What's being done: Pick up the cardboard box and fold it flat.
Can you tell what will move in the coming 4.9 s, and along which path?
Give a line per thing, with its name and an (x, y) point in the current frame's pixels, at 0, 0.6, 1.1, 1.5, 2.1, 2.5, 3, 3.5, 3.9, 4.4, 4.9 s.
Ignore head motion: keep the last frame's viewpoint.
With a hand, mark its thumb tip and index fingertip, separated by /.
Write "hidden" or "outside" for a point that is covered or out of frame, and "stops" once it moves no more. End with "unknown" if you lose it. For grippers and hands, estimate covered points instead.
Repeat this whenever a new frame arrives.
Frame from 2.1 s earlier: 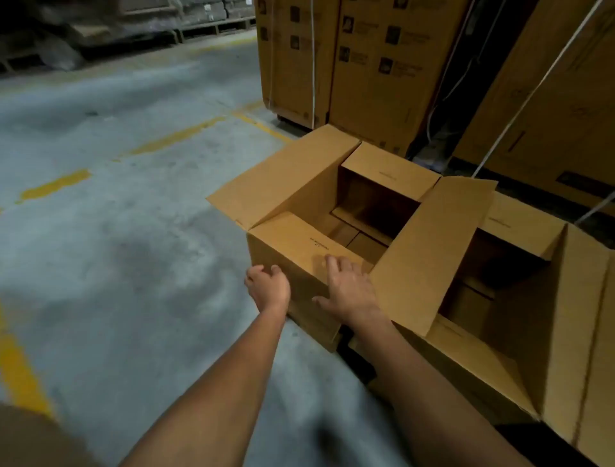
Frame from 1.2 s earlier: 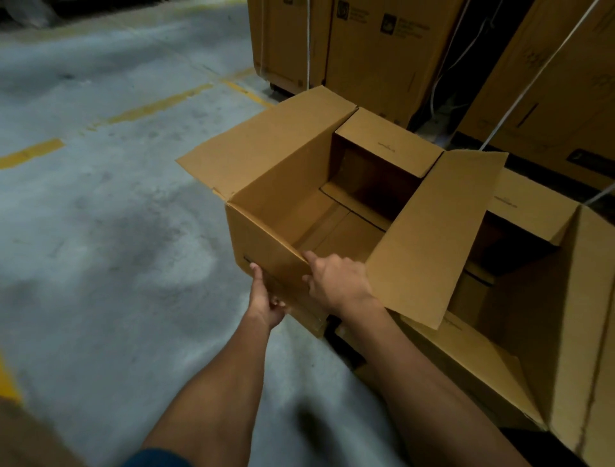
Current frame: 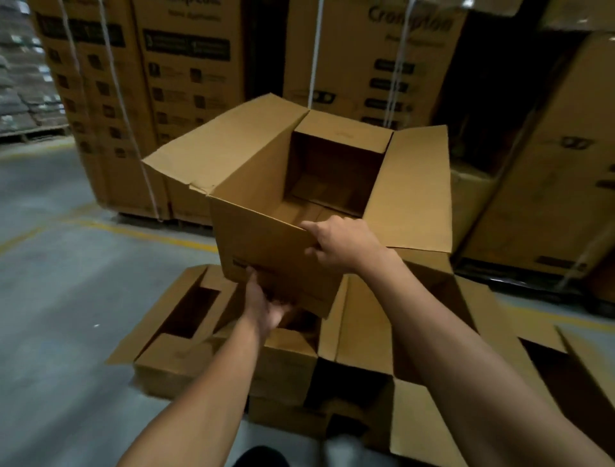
brown cardboard box: (307, 202) (397, 279) (397, 278) (401, 278) (408, 289) (409, 288) (409, 287) (406, 289) (403, 285) (408, 289) (409, 293)
left hand: (254, 260)/(278, 260) (327, 306)/(345, 334) (311, 233)/(305, 244) (315, 257)/(316, 255) (314, 273)/(323, 283) (341, 274)/(329, 265) (330, 266)/(336, 278) (319, 277)/(325, 287) (322, 273)/(329, 286) (322, 275)/(329, 286) (328, 279)/(332, 293)
right hand: (306, 245)/(299, 215) (410, 317)/(402, 289) (401, 312)/(397, 288) (458, 308)/(465, 331) (494, 306)/(493, 320) (482, 306)/(517, 282) (518, 305)/(537, 307) (352, 305)/(371, 270) (347, 252)/(362, 262) (359, 218)/(387, 235) (349, 318)/(355, 310)

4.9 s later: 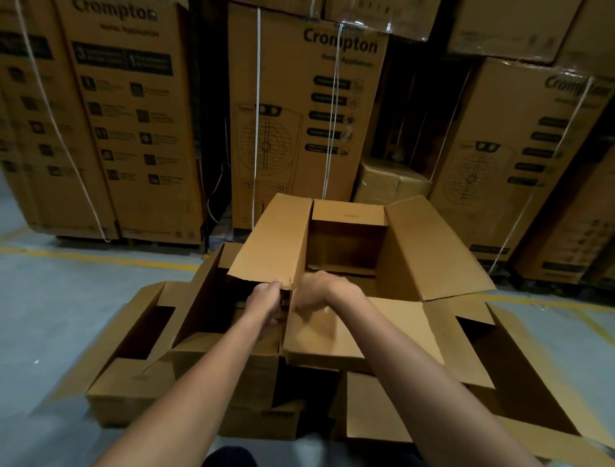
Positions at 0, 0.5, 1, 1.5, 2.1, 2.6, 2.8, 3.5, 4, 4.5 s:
brown cardboard box: (351, 284) (351, 282) (342, 291) (343, 287) (340, 289) (350, 271) (351, 278) (366, 276) (368, 270) (360, 267)
left hand: (279, 280)/(284, 292) (319, 251)/(319, 258) (328, 255)/(330, 242) (336, 225)/(338, 198) (330, 224)/(335, 199) (321, 229)/(325, 212) (315, 236)/(323, 234) (270, 301)/(272, 314) (302, 328)/(313, 338) (308, 315)/(315, 322)
right hand: (298, 312)/(304, 304) (298, 291)/(323, 295) (350, 268)/(358, 261) (348, 261)/(356, 251) (343, 256)/(350, 244) (308, 265)/(319, 268) (277, 286)/(300, 285) (310, 269)/(312, 273) (326, 250)/(325, 257) (320, 234)/(321, 246)

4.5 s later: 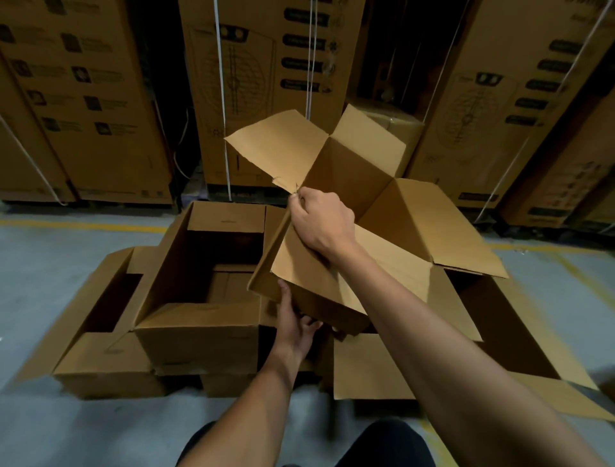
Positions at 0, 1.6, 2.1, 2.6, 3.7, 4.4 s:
brown cardboard box: (346, 226) (317, 162) (371, 224) (365, 246) (372, 254) (376, 248)
left hand: (288, 282)/(297, 287) (292, 124)/(260, 81) (419, 219)/(415, 177) (411, 263)/(417, 230) (387, 258)/(364, 216) (376, 248)/(363, 216)
right hand: (295, 189)/(297, 203) (426, 168)/(401, 170) unknown

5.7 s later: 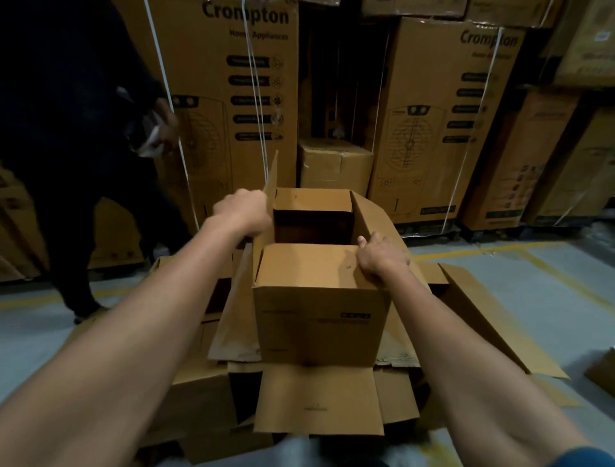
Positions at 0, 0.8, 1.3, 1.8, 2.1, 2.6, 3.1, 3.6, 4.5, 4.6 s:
left hand: (261, 218)/(263, 208) (264, 237)/(245, 239) (265, 235)/(266, 252) (293, 295)/(288, 297) (309, 267)/(297, 276) (314, 248)/(309, 231) (313, 218)/(308, 190) (307, 212)/(308, 182) (302, 215)/(307, 191) (300, 216)/(305, 191)
right hand: (361, 240)/(376, 240) (384, 214)/(398, 224) (375, 229)/(382, 240) (356, 306)/(347, 300) (337, 267)/(343, 264) (349, 238)/(362, 217) (362, 227)/(369, 210) (360, 223)/(367, 214) (358, 228)/(365, 217) (359, 228)/(365, 217)

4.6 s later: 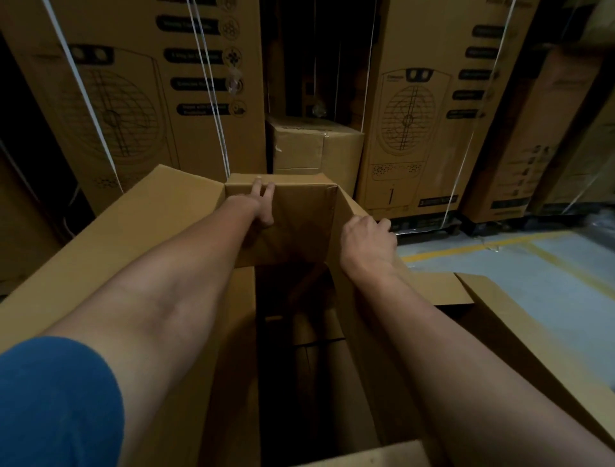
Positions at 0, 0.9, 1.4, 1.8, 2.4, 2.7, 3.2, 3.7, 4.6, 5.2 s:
brown cardboard box: (286, 323) (284, 412) (282, 423) (283, 411) outside outside outside outside hidden (295, 247)
left hand: (265, 222)/(271, 183) (154, 407)/(146, 322) (140, 397)/(138, 353) (29, 356)/(67, 292) (69, 447)/(120, 421) (94, 414)/outside (117, 421)/outside (120, 407)/(190, 405) unknown
right hand: (358, 241)/(366, 222) (413, 384)/(425, 355) (421, 380)/(430, 386) (484, 274)/(470, 263) (540, 46)/(432, 122) (385, 76)/(386, 65) unknown

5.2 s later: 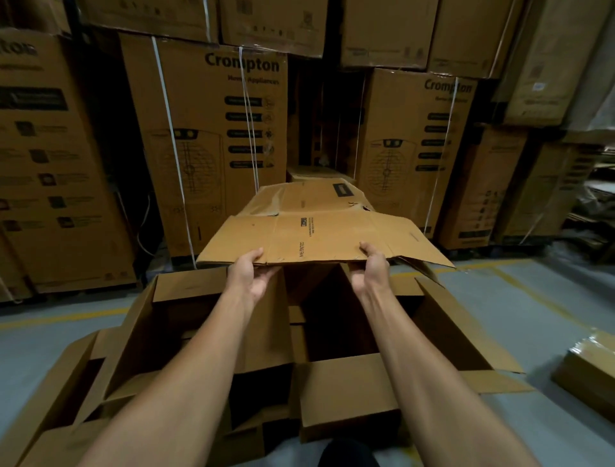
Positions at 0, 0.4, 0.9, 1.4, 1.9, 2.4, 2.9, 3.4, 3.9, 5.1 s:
brown cardboard box: (315, 223) (348, 225) (466, 273) outside outside outside outside outside outside hidden
left hand: (265, 255)/(261, 251) (289, 265)/(287, 257) (381, 294)/(380, 284) (519, 371)/(517, 363) outside outside outside outside outside (214, 341)/(221, 334)
right hand: (356, 247)/(357, 240) (408, 244)/(399, 238) (527, 332)/(528, 323) outside outside outside outside outside outside (254, 332)/(250, 333)

